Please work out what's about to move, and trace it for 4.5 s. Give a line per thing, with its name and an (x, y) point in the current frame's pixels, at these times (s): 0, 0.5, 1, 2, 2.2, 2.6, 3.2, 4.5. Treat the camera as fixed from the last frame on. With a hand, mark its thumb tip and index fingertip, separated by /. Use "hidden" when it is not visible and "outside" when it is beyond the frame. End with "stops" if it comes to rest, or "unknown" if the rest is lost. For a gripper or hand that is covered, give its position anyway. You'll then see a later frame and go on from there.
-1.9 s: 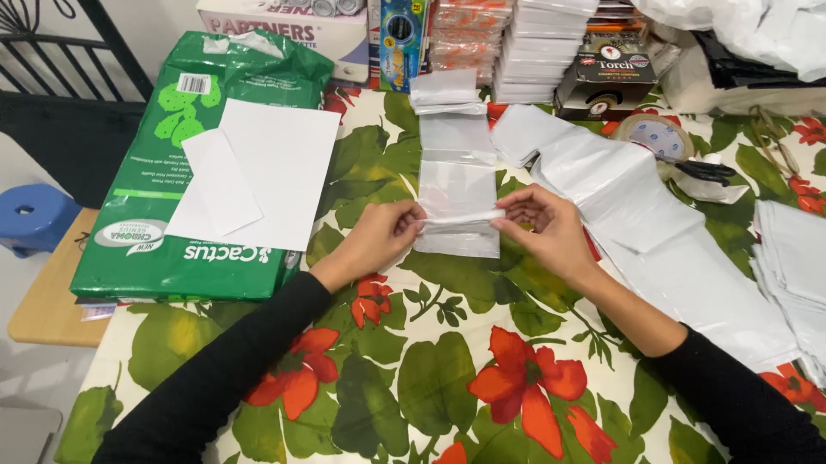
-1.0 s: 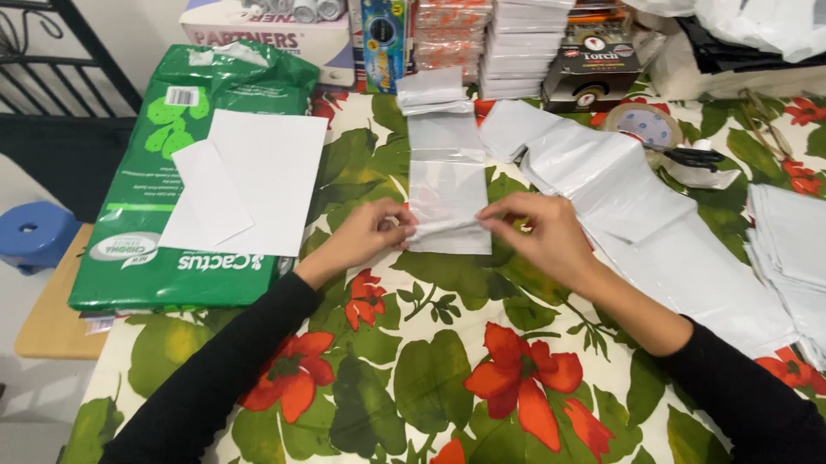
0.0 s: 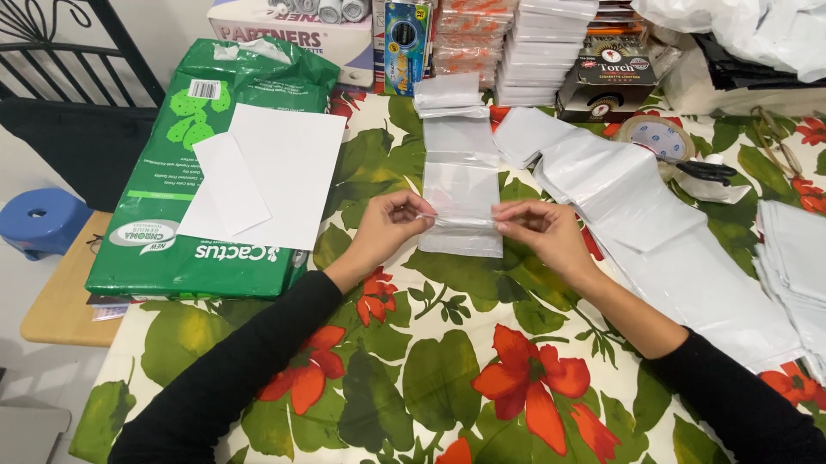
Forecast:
left hand: (434, 223)/(434, 211) (424, 222)/(426, 213) (435, 225)/(432, 215) (430, 240)/(427, 239) (431, 242)/(427, 240) (432, 240)/(431, 225) (432, 263)/(448, 251) (438, 251)/(445, 248)
right hand: (496, 231)/(497, 217) (487, 249)/(488, 240) (497, 239)/(494, 225) (498, 246)/(497, 241) (498, 246)/(497, 242) (499, 250)/(497, 245) (502, 251)/(501, 238) (504, 249)/(501, 237)

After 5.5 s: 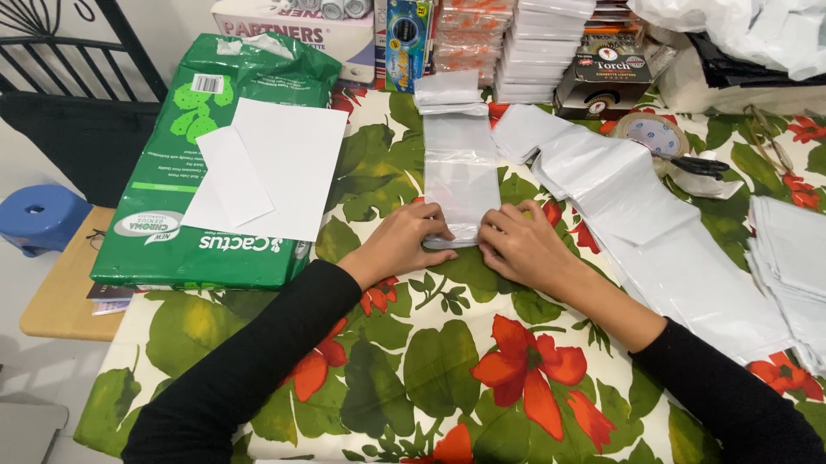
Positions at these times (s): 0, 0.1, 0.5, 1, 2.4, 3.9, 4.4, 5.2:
left hand: (450, 254)/(447, 241) (449, 251)/(446, 240) (449, 236)/(446, 234) (447, 235)/(446, 232) (434, 225)/(452, 229) (440, 229)/(449, 228) (444, 242)/(449, 229) (440, 223)/(438, 222)
right hand: (483, 244)/(488, 242) (484, 242)/(489, 238) (484, 244)/(483, 226) (491, 232)/(486, 225) (489, 239)/(487, 233) (500, 232)/(501, 227) (502, 230)/(503, 219) (500, 223)/(499, 221)

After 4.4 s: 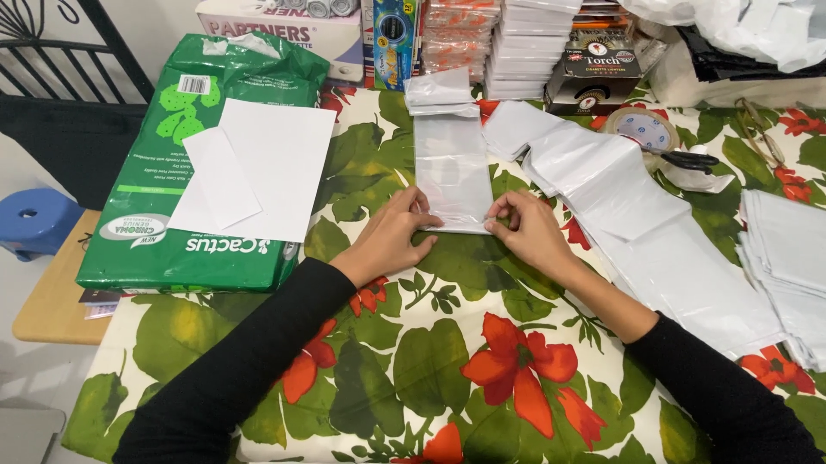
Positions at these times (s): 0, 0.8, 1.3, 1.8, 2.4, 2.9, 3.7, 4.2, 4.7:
left hand: (433, 242)/(437, 229) (429, 223)/(427, 221) (426, 220)/(425, 211) (420, 235)/(421, 220) (425, 221)/(426, 208) (424, 219)/(427, 219) (423, 227)/(423, 222) (421, 219)/(419, 221) (423, 226)/(419, 221)

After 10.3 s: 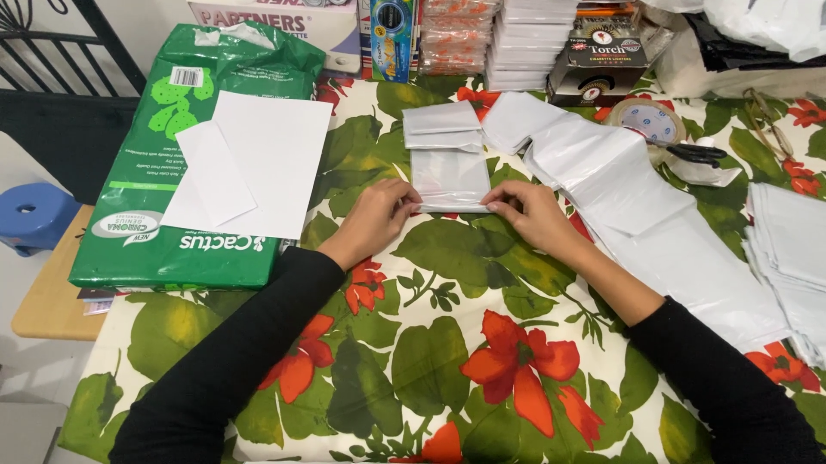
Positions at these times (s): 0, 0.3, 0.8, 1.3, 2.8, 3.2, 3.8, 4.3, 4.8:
left hand: (414, 208)/(417, 206) (416, 208)/(413, 207) (414, 202)/(414, 201) (440, 216)/(447, 207) (432, 202)/(437, 195) (431, 203)/(437, 203) (428, 196)/(436, 189) (431, 209)/(435, 201) (425, 200)/(432, 198)
right hand: (490, 210)/(484, 205) (491, 210)/(491, 203) (487, 208)/(487, 202) (488, 209)/(487, 203) (472, 199)/(472, 188) (471, 196)/(470, 192) (471, 193)/(469, 194) (469, 191)/(474, 184) (472, 200)/(476, 196)

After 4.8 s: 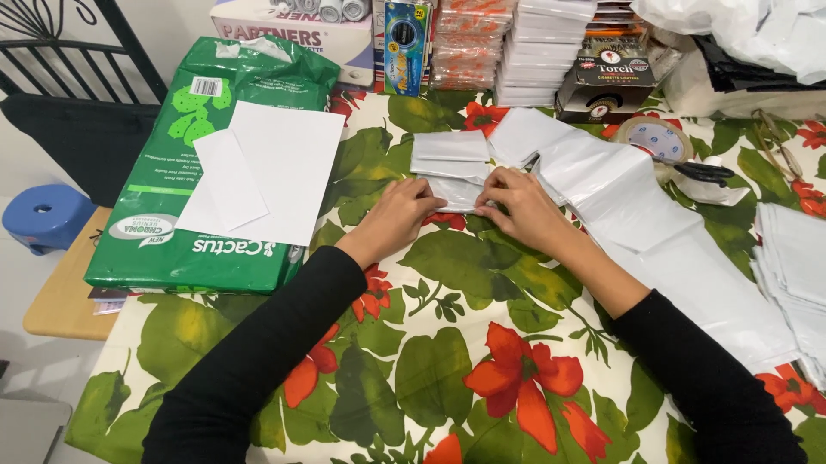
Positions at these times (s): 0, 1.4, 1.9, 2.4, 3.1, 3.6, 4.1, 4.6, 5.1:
translucent white plastic bag strip: (450, 173) (449, 173) (451, 177) (453, 182) (448, 144) stops
right hand: (479, 211)/(482, 208) (483, 204)/(488, 202) (486, 204)/(492, 187) (461, 166)/(462, 160) (458, 193)/(458, 186) (481, 216)/(480, 211) (485, 211)/(483, 210) (492, 207)/(494, 201) (487, 208)/(486, 203)

